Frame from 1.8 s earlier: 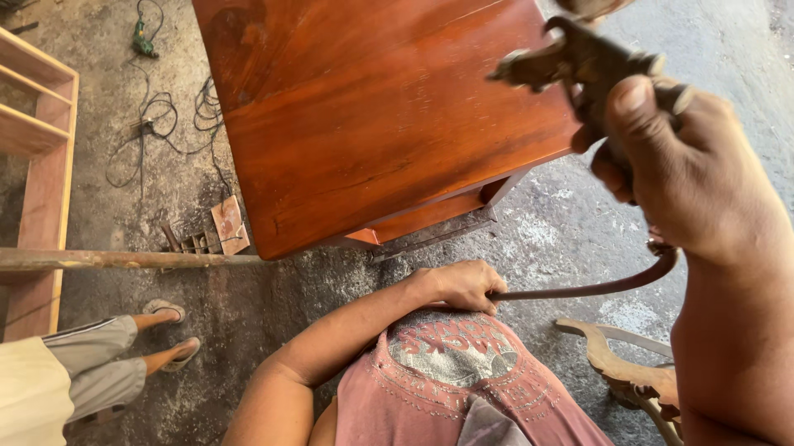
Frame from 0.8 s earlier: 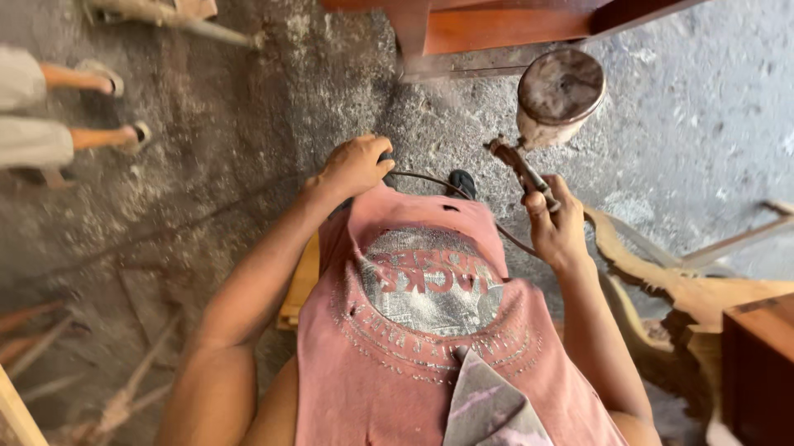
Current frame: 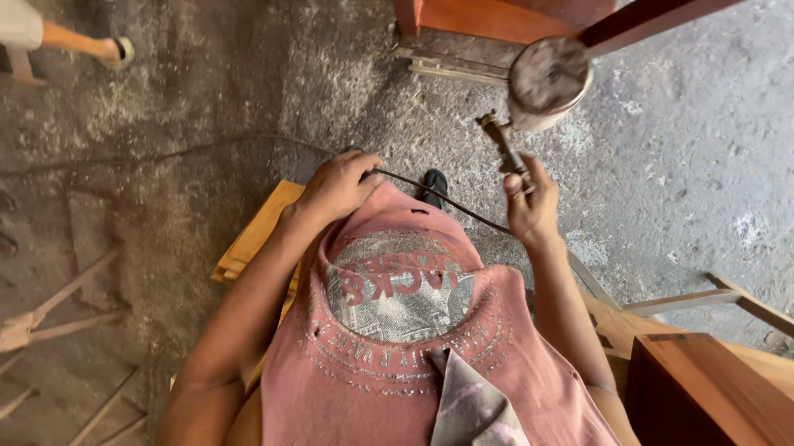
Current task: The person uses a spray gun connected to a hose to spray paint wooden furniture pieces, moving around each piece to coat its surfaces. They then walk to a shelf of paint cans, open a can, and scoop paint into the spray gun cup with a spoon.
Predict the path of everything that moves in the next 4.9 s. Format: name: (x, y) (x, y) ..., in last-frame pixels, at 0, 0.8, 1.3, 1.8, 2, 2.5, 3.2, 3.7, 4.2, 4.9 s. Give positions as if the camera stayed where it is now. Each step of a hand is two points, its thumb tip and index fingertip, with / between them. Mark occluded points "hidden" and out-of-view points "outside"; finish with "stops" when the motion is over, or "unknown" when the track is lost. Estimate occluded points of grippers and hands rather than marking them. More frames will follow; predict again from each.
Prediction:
metal spray gun with paint cup: (509, 139) (563, 162) (562, 143) (568, 147) (577, 142) (605, 173) outside (767, 48) (753, 37) (761, 28)
long reddish air hose: (440, 198) (485, 156) (502, 144) (502, 151) (509, 149) (509, 168) (544, 158) (638, 107) (652, 92) (657, 96)
round spray gun cup lid: (550, 76) (625, 171) (617, 148) (623, 151) (635, 151) (676, 187) outside outside outside outside
left hand: (378, 176)/(377, 165) outside outside outside outside outside (532, 7)/outside outside outside outside
right hand: (507, 177)/(514, 159) (541, 195)/(547, 177) (550, 176)/(551, 157) (554, 181)/(555, 164) (563, 179)/(566, 160) (586, 209)/(579, 185) outside/(775, 152) (759, 81)/(723, 66) (753, 71)/(709, 57) (765, 68)/(714, 55)

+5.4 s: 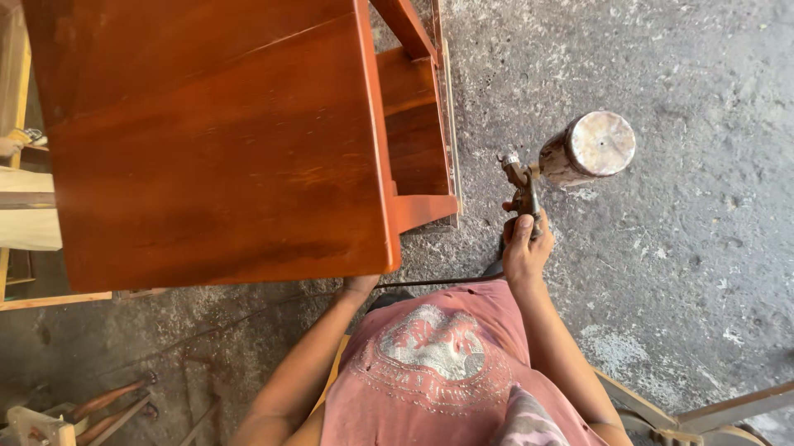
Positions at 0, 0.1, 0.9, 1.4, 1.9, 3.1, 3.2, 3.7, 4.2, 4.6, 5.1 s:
metal spray gun with paint cup: (531, 181) (532, 180) (507, 226) (481, 154) (473, 155) (454, 137) (454, 139) (519, 195) (419, 355) (222, 333) (125, 318)
long reddish air hose: (440, 281) (434, 284) (400, 332) (438, 291) (420, 293) (441, 283) (442, 282) (445, 317) (367, 390) (222, 379) (146, 408)
round spray gun cup lid: (603, 142) (612, 144) (636, 199) (569, 88) (559, 91) (466, 74) (466, 75) (584, 145) (480, 389) (204, 301) (73, 289)
left hand: (388, 242)/(384, 228) (382, 244)/(378, 233) (357, 308)/(361, 280) (406, 358)/(414, 347) (365, 351)/(368, 336) (382, 327)/(384, 312) (381, 327)/(385, 311) (348, 326)/(346, 320) (268, 326)/(263, 332) (202, 367)/(172, 357) (197, 391)/(186, 390)
right hand: (528, 215)/(511, 207) (529, 215)/(513, 206) (496, 284)/(495, 239) (485, 211)/(475, 188) (471, 211)/(471, 188) (444, 156)/(463, 167) (446, 156)/(465, 170) (510, 223)/(501, 223) (402, 412)/(425, 352) (218, 387)/(251, 327) (128, 337)/(155, 310)

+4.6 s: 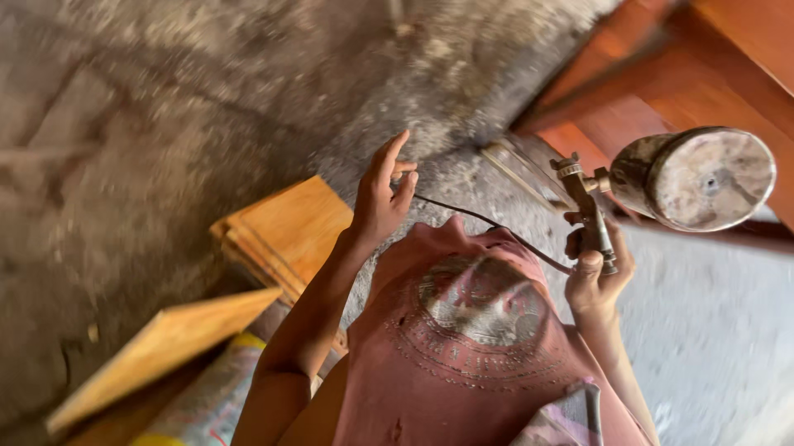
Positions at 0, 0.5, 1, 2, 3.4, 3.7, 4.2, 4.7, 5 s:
metal spray gun with paint cup: (593, 198) (403, 38) outside outside outside outside outside outside outside
long reddish air hose: (484, 221) (269, 143) (188, 100) outside outside outside outside outside outside
round spray gun cup lid: (712, 181) outside outside outside outside outside outside outside hidden
left hand: (411, 173)/(402, 134) (305, 169)/(286, 154) (201, 143)/(200, 139) outside outside outside outside outside outside
right hand: (591, 256)/(586, 210) (429, 76)/(421, 63) outside outside outside outside outside outside outside

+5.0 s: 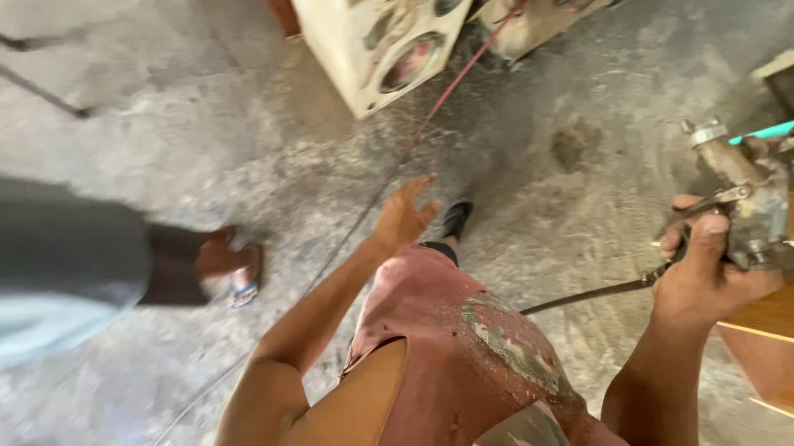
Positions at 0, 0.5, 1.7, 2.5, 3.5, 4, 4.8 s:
metal spray gun with paint cup: (753, 186) outside outside (465, 84) (488, 80) (480, 89) (448, 191)
long reddish air hose: (583, 296) (689, 190) (635, 125) (444, 331) (462, 316) (453, 322) (409, 363)
round spray gun cup lid: hidden hidden outside (416, 72) (435, 94) (427, 97) (409, 216)
left hand: (437, 201)/(432, 172) (566, 71)/(552, 50) (608, 16)/(602, 14) (477, 75)/(479, 83) (483, 75)/(491, 77) (479, 78)/(484, 84) (443, 174)/(441, 176)
right hand: (712, 212)/(722, 201) outside (658, 5)/outside (550, 65)/(536, 52) (558, 40)/(552, 32) (546, 45)/(538, 38) (491, 101)/(481, 101)

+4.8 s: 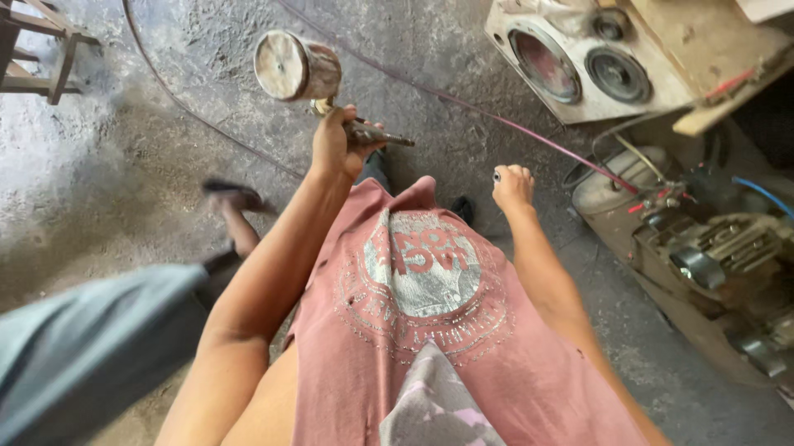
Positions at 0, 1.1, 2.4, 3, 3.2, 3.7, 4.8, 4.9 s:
metal spray gun with paint cup: (333, 114) outside outside outside outside outside outside outside
long reddish air hose: (236, 142) outside outside outside outside hidden hidden hidden
round spray gun cup lid: (280, 64) outside outside outside outside outside outside outside
left hand: (349, 103)/(354, 106) outside outside outside outside outside outside outside
right hand: (495, 174)/(494, 163) outside outside outside outside outside outside outside

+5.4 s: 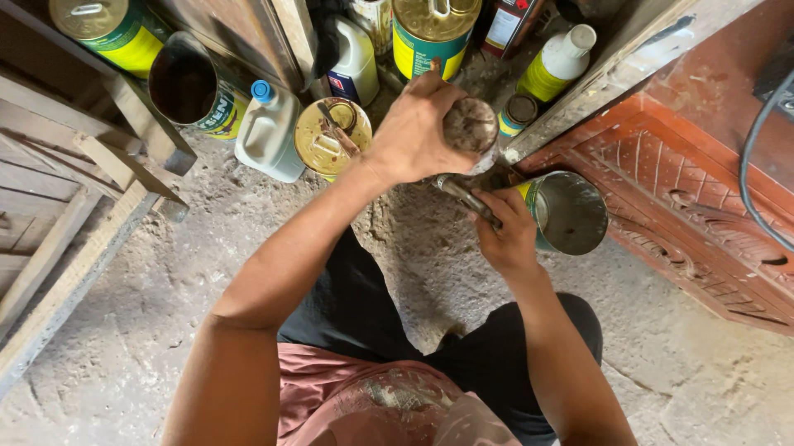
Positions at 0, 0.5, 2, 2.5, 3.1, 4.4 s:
metal spray gun with paint cup: (466, 180) (483, 181) (404, 199) (319, 226) (314, 206) (314, 206)
round spray gun cup lid: (470, 125) (405, 146) (275, 161) (263, 200) (263, 200) hidden
left hand: (471, 158)/(461, 99) (410, 158)/(407, 139) (270, 173)/(277, 155) (258, 201)/(270, 202) (235, 164)/(237, 157) (294, 140)/(283, 120)
right hand: (474, 214)/(477, 191) (499, 222)/(494, 198) (430, 232)/(430, 212) (336, 243)/(331, 227) (362, 174)/(352, 146) (369, 79)/(370, 51)

